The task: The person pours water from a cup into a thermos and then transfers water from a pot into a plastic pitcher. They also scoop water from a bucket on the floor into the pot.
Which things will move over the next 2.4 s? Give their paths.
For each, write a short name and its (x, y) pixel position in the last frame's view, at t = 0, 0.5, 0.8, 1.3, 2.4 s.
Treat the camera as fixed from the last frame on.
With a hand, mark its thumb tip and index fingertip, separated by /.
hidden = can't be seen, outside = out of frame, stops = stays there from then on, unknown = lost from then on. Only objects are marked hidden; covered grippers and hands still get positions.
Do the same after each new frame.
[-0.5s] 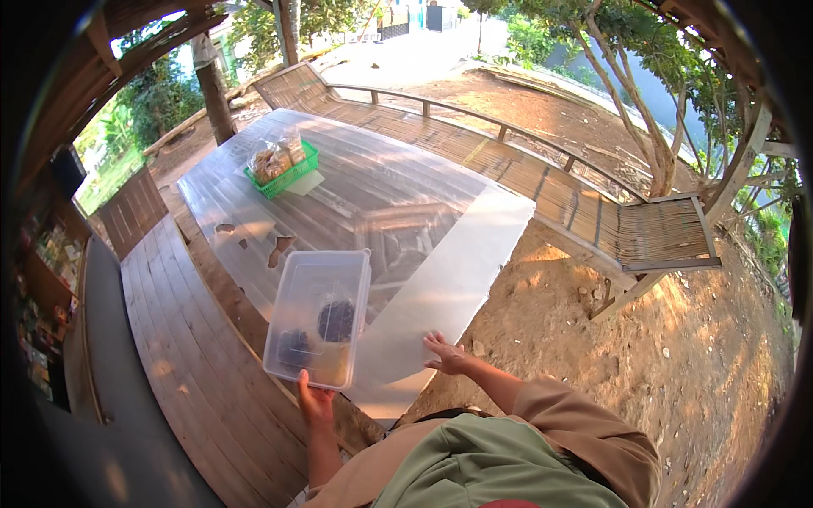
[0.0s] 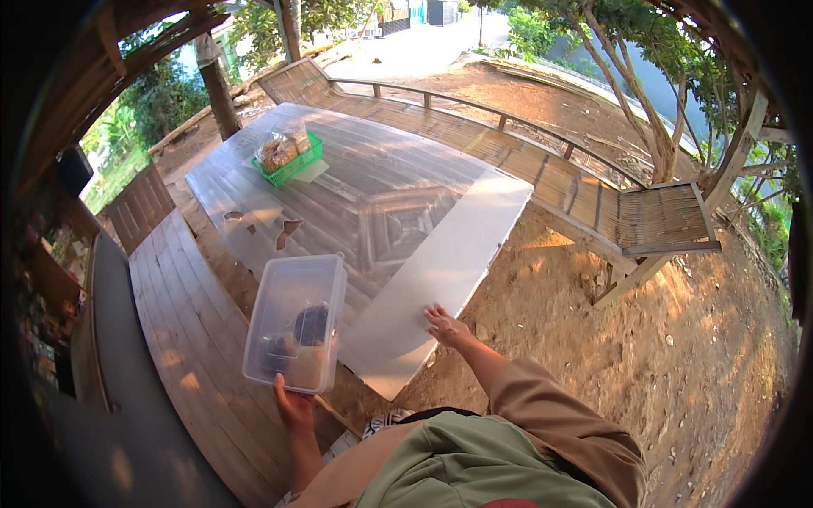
clear plastic lidded container: (295, 323) (283, 285) (267, 269) (229, 294) (214, 235)
left hand: (277, 375)/(289, 364) (256, 333)/(268, 325) (236, 312)/(250, 303) (211, 333)/(224, 328) (196, 262)/(203, 263)
right hand: (428, 331)/(425, 311) (435, 327)/(431, 311) (429, 328)/(438, 310) (425, 330)/(437, 312) (436, 329)/(454, 323)

